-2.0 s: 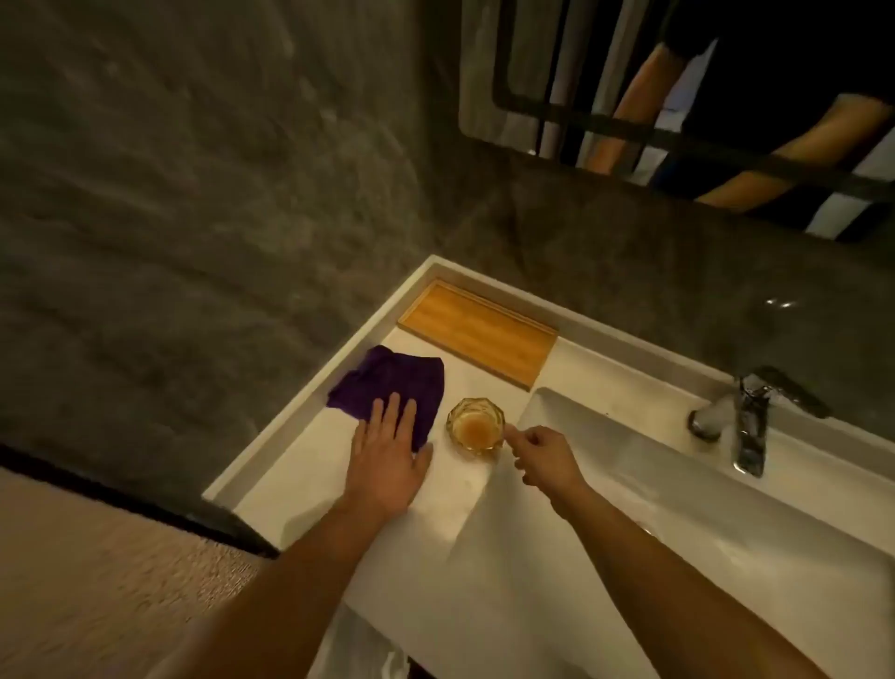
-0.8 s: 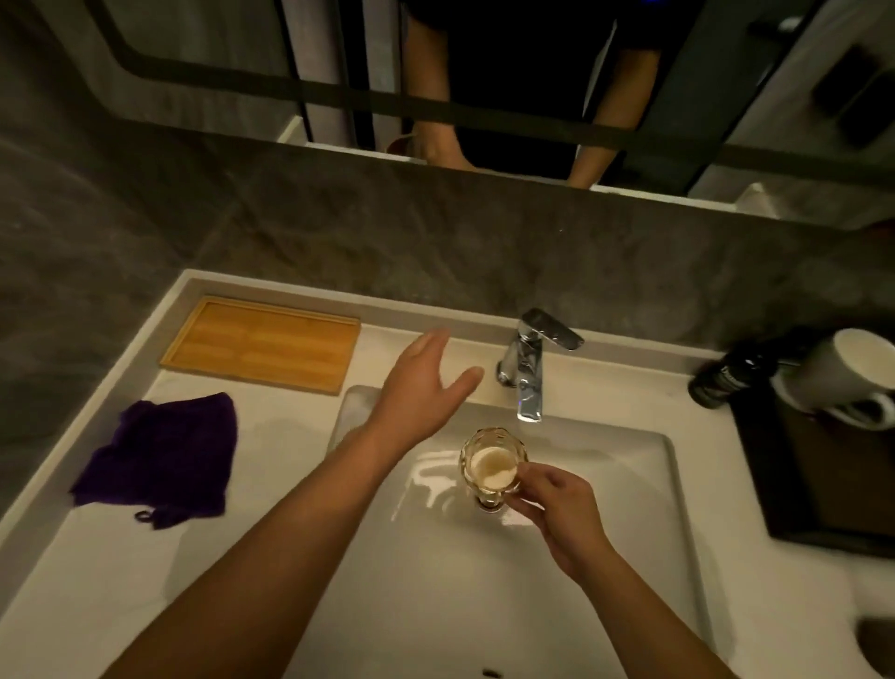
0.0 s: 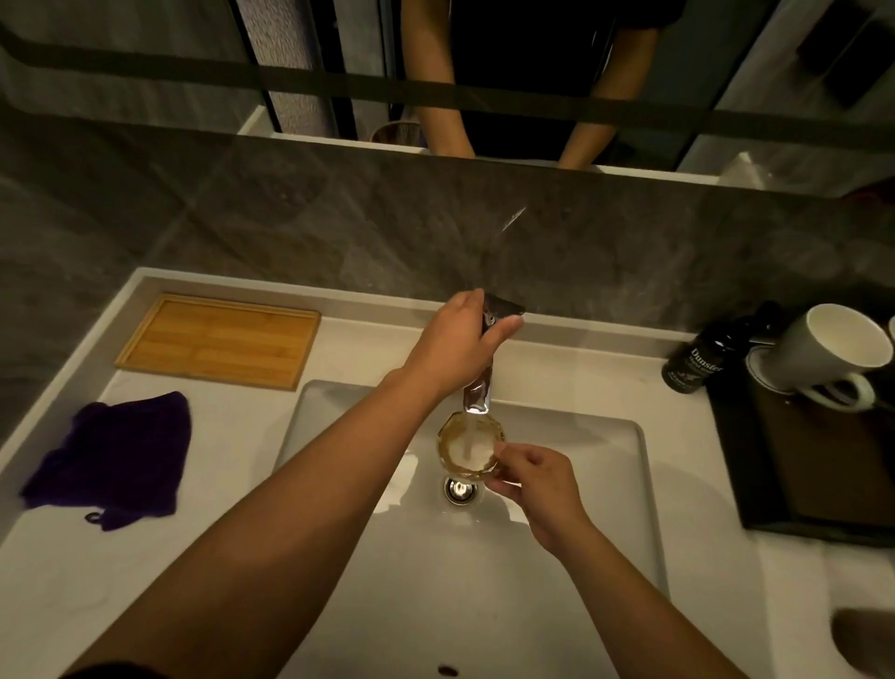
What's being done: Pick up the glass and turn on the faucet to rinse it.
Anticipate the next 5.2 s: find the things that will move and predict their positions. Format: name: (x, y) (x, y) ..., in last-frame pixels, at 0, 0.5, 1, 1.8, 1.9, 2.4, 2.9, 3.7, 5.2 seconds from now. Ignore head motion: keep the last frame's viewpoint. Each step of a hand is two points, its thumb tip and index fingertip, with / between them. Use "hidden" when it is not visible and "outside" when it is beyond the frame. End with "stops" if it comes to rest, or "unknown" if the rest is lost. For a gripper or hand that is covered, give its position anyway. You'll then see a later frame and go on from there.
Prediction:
faceted clear amber glass cup: (471, 445) (463, 458) (470, 467) (462, 466) (470, 464) (478, 465) (469, 453) (466, 463) (467, 467)
left hand: (516, 316)/(490, 301) (434, 459)/(445, 456) (442, 468)/(453, 477) (434, 474)/(444, 482) (442, 471)/(450, 476) (463, 467)/(455, 475) (457, 411)/(479, 435) (462, 405)/(465, 446) (463, 423)/(476, 448)
right hand: (497, 448)/(489, 460) (492, 463)/(481, 469) (499, 467)/(488, 475) (490, 472)/(482, 483) (498, 465)/(489, 478) (482, 442)/(481, 461) (491, 421)/(467, 427) (489, 421)/(466, 434) (487, 431)/(469, 437)

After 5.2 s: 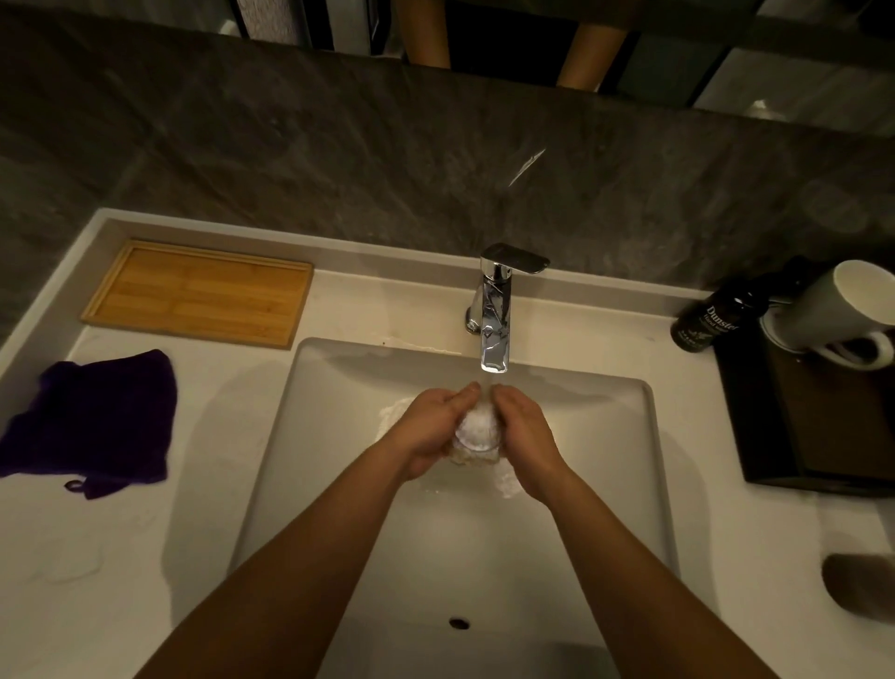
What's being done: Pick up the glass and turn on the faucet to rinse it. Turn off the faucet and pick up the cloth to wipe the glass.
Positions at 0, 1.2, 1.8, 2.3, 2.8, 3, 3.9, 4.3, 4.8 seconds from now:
faceted clear amber glass cup: (478, 427) (483, 416) (483, 408) (480, 415) (478, 407) (479, 404) (473, 433) (465, 439) (462, 444)
left hand: (475, 382)/(487, 409) (469, 384)/(482, 392) (465, 383)/(481, 391) (467, 393)/(484, 401) (457, 383)/(469, 384) (459, 379)/(472, 383) (453, 437)/(456, 420) (447, 437)/(448, 421) (432, 456)/(442, 405)
right hand: (498, 391)/(480, 397) (504, 383)/(485, 390) (506, 388)/(488, 390) (506, 398)/(486, 393) (536, 335)/(544, 282) (514, 324)/(527, 266) (497, 433)/(488, 408) (489, 433)/(478, 410) (485, 419)/(459, 449)

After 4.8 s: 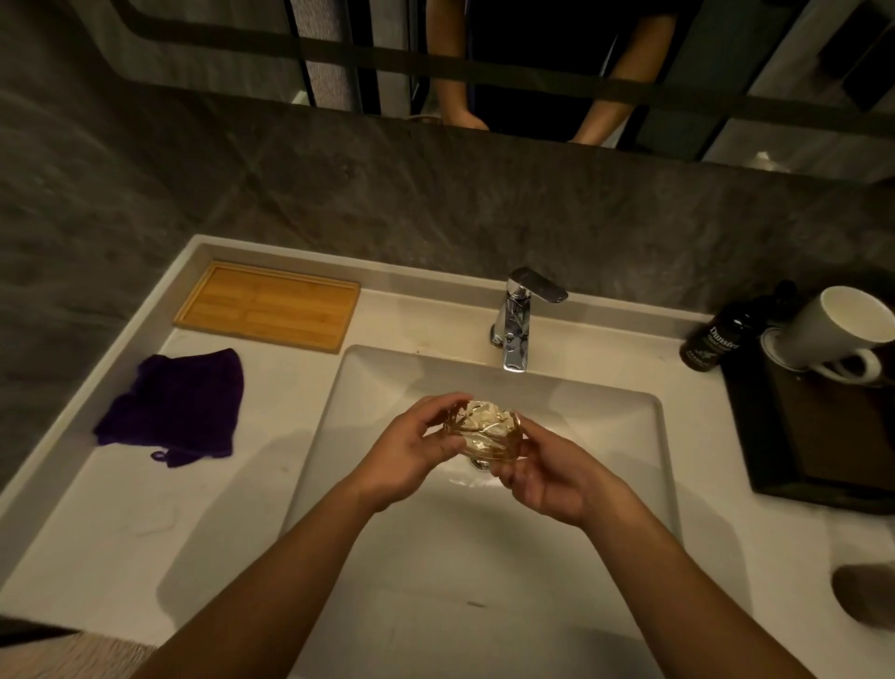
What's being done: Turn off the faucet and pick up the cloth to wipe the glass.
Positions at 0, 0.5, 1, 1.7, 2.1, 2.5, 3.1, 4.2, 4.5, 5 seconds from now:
faceted clear amber glass cup: (485, 431) (466, 423) (390, 409) (329, 411) (376, 395) (423, 387) (448, 419) (472, 438) (466, 427) (458, 428)
purple cloth: (178, 406) (178, 406) (168, 401) (276, 430) (331, 428) (397, 425) (417, 464) (448, 443) (427, 455) (422, 453)
left hand: (460, 437)/(470, 395) (384, 439)/(383, 429) (235, 401)/(212, 398) (282, 422)/(280, 419) (362, 434)/(372, 427) (386, 375)/(395, 407) (409, 411)/(420, 429) (458, 398)/(452, 414) (427, 409)/(436, 415) (420, 404)/(429, 413)
right hand: (506, 412)/(482, 439) (484, 426)/(496, 401) (409, 410)/(416, 407) (337, 401)/(348, 406) (380, 396)/(378, 417) (409, 376)/(394, 399) (459, 382)/(411, 408) (463, 385)/(427, 405) (467, 389)/(419, 411) (466, 389)/(417, 411)

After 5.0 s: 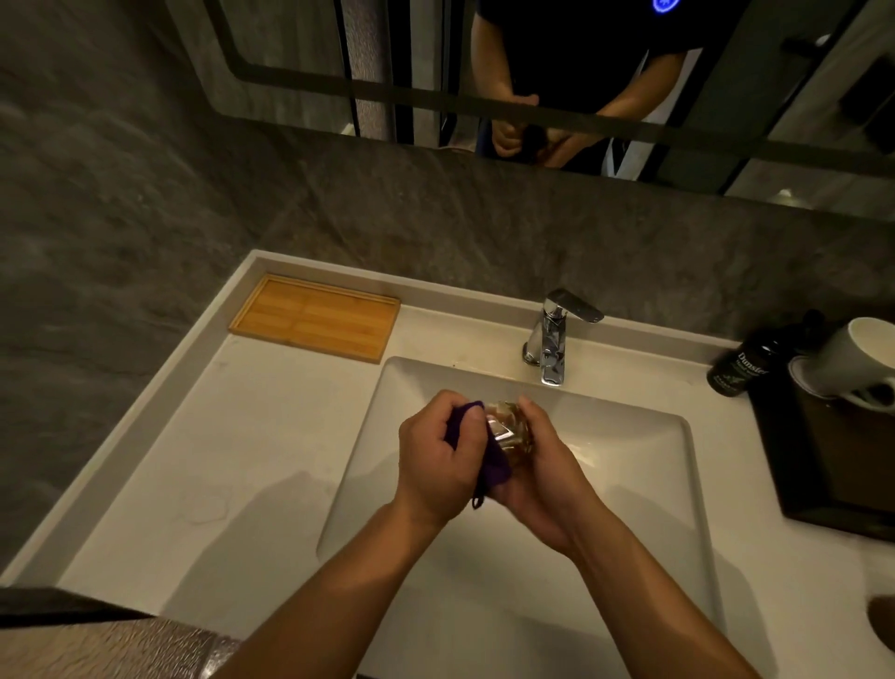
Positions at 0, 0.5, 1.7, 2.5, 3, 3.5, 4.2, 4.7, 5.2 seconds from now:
faceted clear amber glass cup: (506, 431) (505, 440) (512, 418) (509, 409) (502, 437) (482, 402) (482, 392) (469, 388) (460, 391)
purple cloth: (478, 449) (479, 443) (482, 437) (480, 421) (477, 472) (473, 429) (467, 408) (459, 405) (452, 410)
left hand: (478, 405)/(482, 415) (481, 400)/(483, 417) (480, 398)/(485, 399) (477, 389)/(484, 384) (476, 382)/(491, 408) (462, 379)/(452, 380) (458, 366)/(448, 363) (442, 372)/(434, 375) (432, 372)/(425, 373)
right hand: (515, 395)/(467, 414) (509, 393)/(470, 406) (517, 389)/(468, 407) (507, 379)/(464, 394) (510, 388)/(487, 411) (507, 384)/(475, 396) (497, 379)/(465, 389) (493, 383)/(457, 392) (483, 389)/(451, 393)

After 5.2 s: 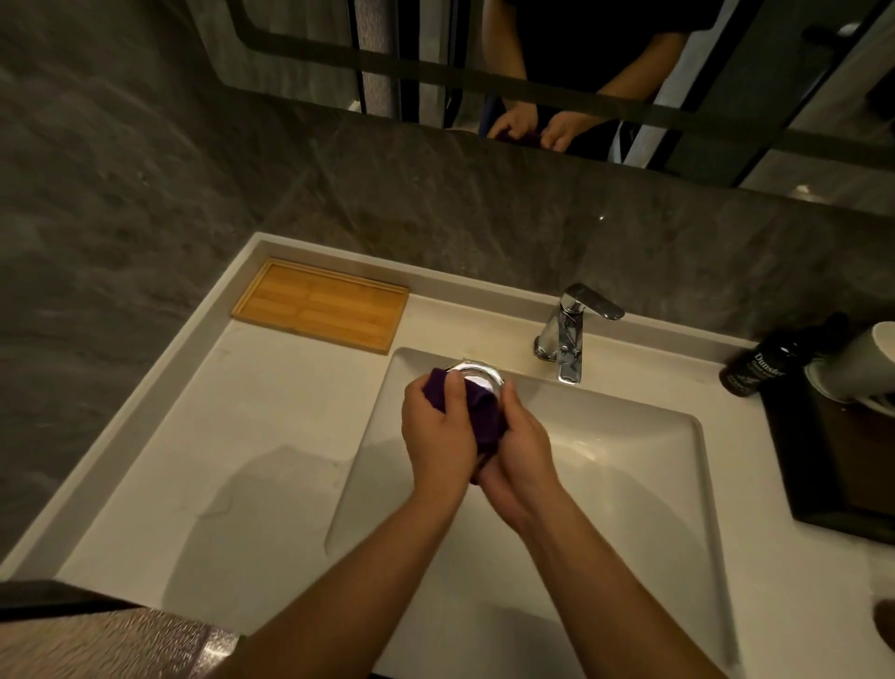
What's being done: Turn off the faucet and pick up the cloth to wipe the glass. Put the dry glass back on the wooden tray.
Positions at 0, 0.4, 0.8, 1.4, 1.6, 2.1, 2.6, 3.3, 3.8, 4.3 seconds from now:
faceted clear amber glass cup: (477, 388) (467, 388) (462, 376) (462, 407) (457, 381) (455, 412) (458, 386) (470, 370) (435, 375) (352, 356)
purple cloth: (470, 409) (458, 405) (451, 396) (442, 422) (445, 400) (427, 405) (434, 387) (436, 361) (408, 390) (253, 393)
left hand: (451, 369)/(441, 369) (440, 371)/(431, 371) (440, 360)/(428, 359) (444, 370)/(440, 375) (432, 363)/(427, 364) (455, 364)/(455, 354) (433, 358)/(426, 344) (421, 335)/(425, 318) (401, 359)/(410, 349) (230, 358)/(247, 357)
right hand: (501, 387)/(467, 390) (495, 381)/(456, 387) (485, 371)/(454, 377) (490, 386)/(455, 390) (485, 376)/(453, 379) (472, 362)/(444, 373) (490, 372)/(452, 392) (482, 354)/(453, 365) (458, 367)/(439, 363) (378, 346)/(365, 360)

